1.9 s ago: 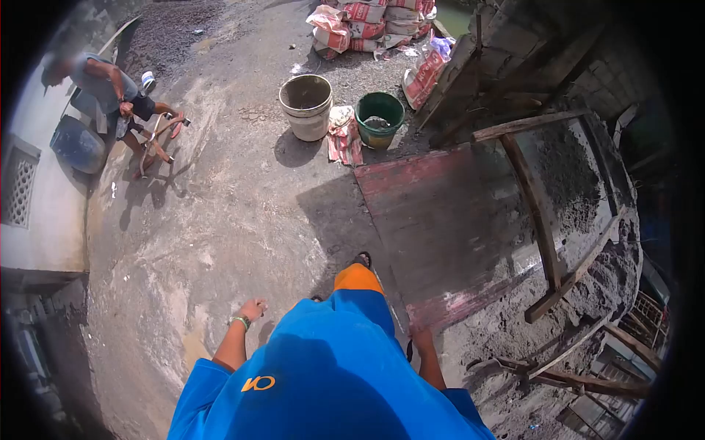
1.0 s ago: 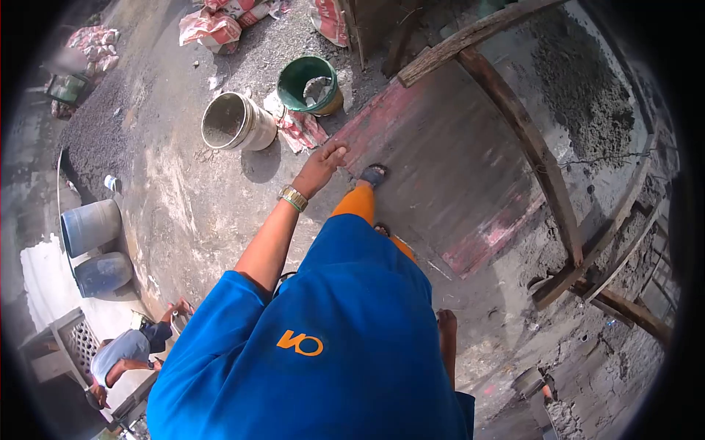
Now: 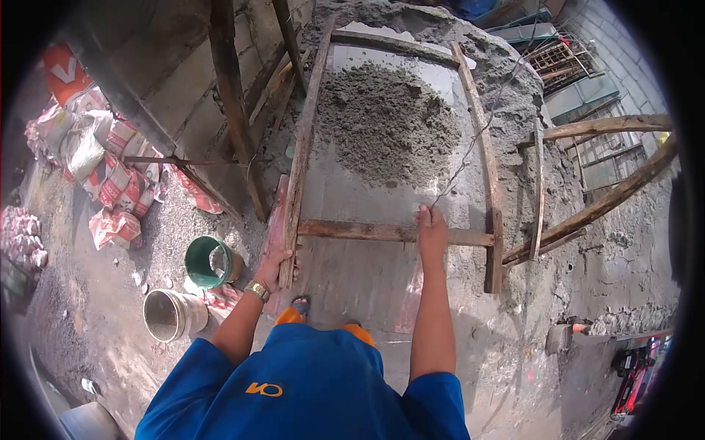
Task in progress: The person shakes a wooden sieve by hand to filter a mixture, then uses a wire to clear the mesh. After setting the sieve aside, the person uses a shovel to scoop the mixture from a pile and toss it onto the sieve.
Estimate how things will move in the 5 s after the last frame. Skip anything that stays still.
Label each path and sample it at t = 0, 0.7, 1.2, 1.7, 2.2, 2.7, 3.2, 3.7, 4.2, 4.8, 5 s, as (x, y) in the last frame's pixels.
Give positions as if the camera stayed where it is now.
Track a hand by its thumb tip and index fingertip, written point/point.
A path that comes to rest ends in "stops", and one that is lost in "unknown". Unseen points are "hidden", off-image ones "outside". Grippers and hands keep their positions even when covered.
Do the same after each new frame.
wooden-framed mesh sieve: (394, 137) (405, 137) (393, 151) (384, 162) (390, 159) (387, 140) (393, 138) (403, 108) (380, 163) (391, 163) (390, 179)
thin twisted metal wire: (485, 126) (475, 117) (473, 113) (472, 109) stops
left hand: (290, 249)/(299, 245) (285, 262)/(296, 269) unknown
right hand: (424, 204)/(423, 205) (443, 223)/(445, 226) unknown

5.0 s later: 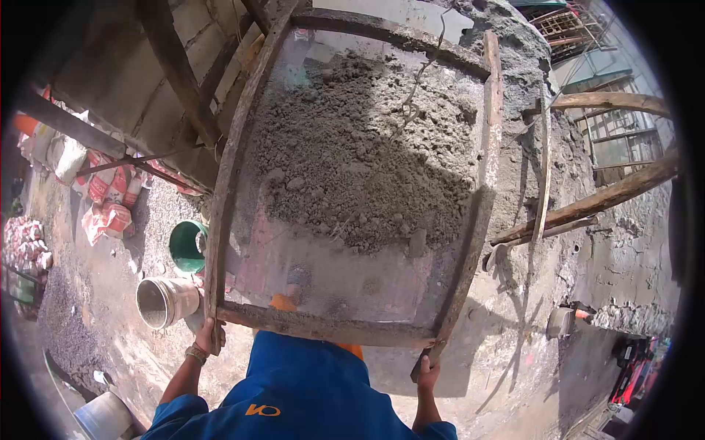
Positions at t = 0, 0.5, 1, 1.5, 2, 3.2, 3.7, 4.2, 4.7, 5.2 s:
wooden-framed mesh sieve: (358, 170) (363, 115) (352, 136) (345, 153) (339, 173) (290, 140) (316, 137) (312, 134) (305, 119) (330, 130)
left hand: (209, 306)/(223, 315) (190, 204)/(202, 225) (196, 246)/(209, 262) (191, 268)/(206, 282) (191, 306)/(208, 317) (207, 278)/(218, 275) (216, 276)/(225, 281) (219, 272)/(228, 275) (214, 269)/(222, 275) (228, 269)/(230, 275)
right hand: (427, 349)/(430, 345) (476, 289)/(480, 291) (429, 312)/(433, 313) (421, 332)/(426, 333) (418, 164)/(455, 152) unknown

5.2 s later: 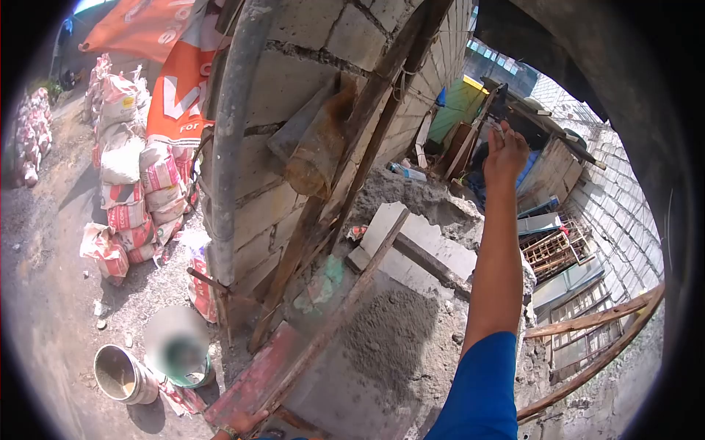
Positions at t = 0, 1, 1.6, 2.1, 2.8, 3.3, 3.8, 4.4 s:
wooden-framed mesh sieve: (394, 346) (401, 358) (382, 360) (394, 362) (401, 372) (400, 366) (392, 370) (412, 365)
left hand: (262, 412)/(251, 415) (270, 412)/(271, 422) (269, 433)/outside (270, 424)/(271, 434) (272, 415)/(273, 426) (273, 423)/(275, 434) (280, 428)/(266, 424) (271, 413)/(271, 421)
right hand: (509, 129)/(512, 129) (452, 395)/(455, 392) (453, 333)/(458, 327) (446, 384)/(450, 377) outside outside outside (288, 414)/(290, 411)

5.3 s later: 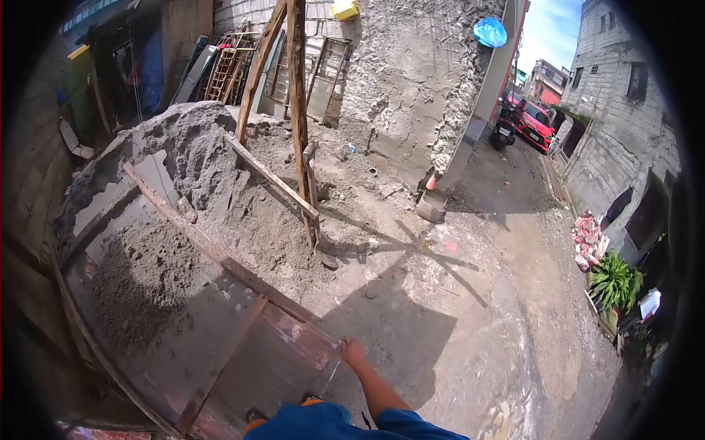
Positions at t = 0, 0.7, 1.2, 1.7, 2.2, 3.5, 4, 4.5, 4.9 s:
wooden-framed mesh sieve: (165, 291) (165, 296) (152, 305) (144, 303) (131, 293) (108, 270) (157, 317) (119, 291) (154, 309)
left hand: (177, 418)/(197, 425) (175, 437)/outside outside outside (140, 435)/outside (84, 364)/(98, 380) outside (104, 399)/(121, 409) outside
right hand: (340, 340)/(342, 338) (302, 300)/(308, 295) (302, 334)/(309, 342) (289, 323)/(295, 335) (272, 322)/(281, 322) (221, 257)/(238, 262) (300, 349)/(303, 345) (241, 279)/(257, 282) (294, 337)/(301, 335)

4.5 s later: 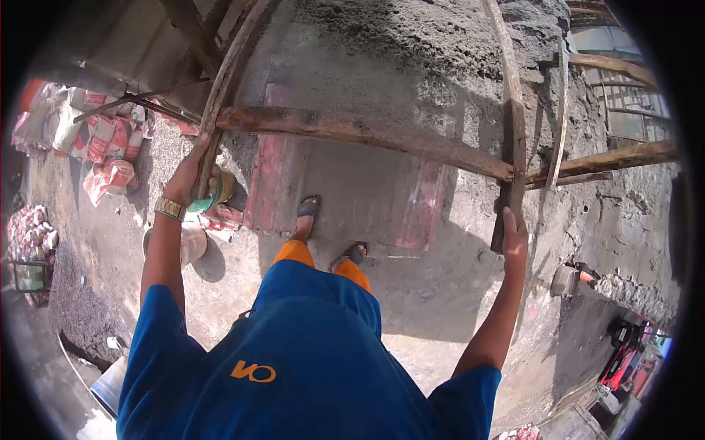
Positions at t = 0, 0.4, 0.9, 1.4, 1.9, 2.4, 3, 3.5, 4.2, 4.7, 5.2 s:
wooden-framed mesh sieve: (380, 49) (374, 83) (385, 55) (378, 38) (356, 92) (367, 5) (372, 66) (369, 61) (385, 22) (365, 88) (371, 61)
left hand: (205, 134)/(217, 155) (215, 203)/(229, 218) (208, 168)/(219, 189) (208, 118)/(215, 144) (196, 223)/(209, 235) (200, 56)/(203, 85) (219, 170)/(230, 190) (207, 170)/(219, 189) (204, 54)/(207, 83) (216, 199)/(227, 214) (209, 162)/(219, 183)
right hand: (502, 209)/(501, 220) (447, 262)/(449, 261) (469, 247)/(469, 251) (483, 205)/(483, 213) (425, 292)/(428, 289) (523, 169)/(518, 182) (458, 235)/(458, 237) (464, 247)/(468, 247) (537, 162)/(533, 174) (445, 257)/(446, 258) (472, 236)/(473, 240)

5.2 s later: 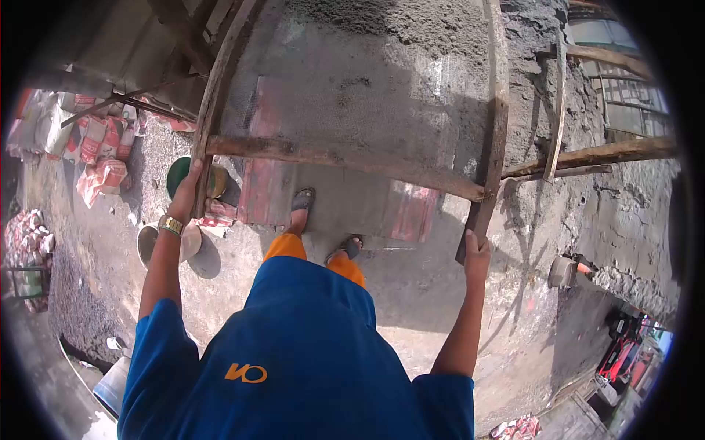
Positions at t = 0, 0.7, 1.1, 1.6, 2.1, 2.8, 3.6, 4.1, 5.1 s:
wooden-framed mesh sieve: (363, 49) outside (355, 100) (373, 22) (354, 94) (371, 60) (376, 51) outside outside
left hand: (197, 159)/(208, 180) (184, 61)/(190, 92) (196, 244)/(210, 252) (184, 70)/(189, 99) (199, 225)/(214, 237) (202, 226)/(213, 235) (206, 206)/(215, 221) (196, 76)/(205, 108) (179, 49)/(182, 84)
right hand: (470, 229)/(472, 234) (530, 163)/(523, 176) (423, 290)/(424, 286) (526, 168)/(515, 187) (432, 272)/(432, 269) (429, 273)/(429, 270) (437, 256)/(440, 258) (519, 161)/(519, 180) (537, 147)/(530, 169)

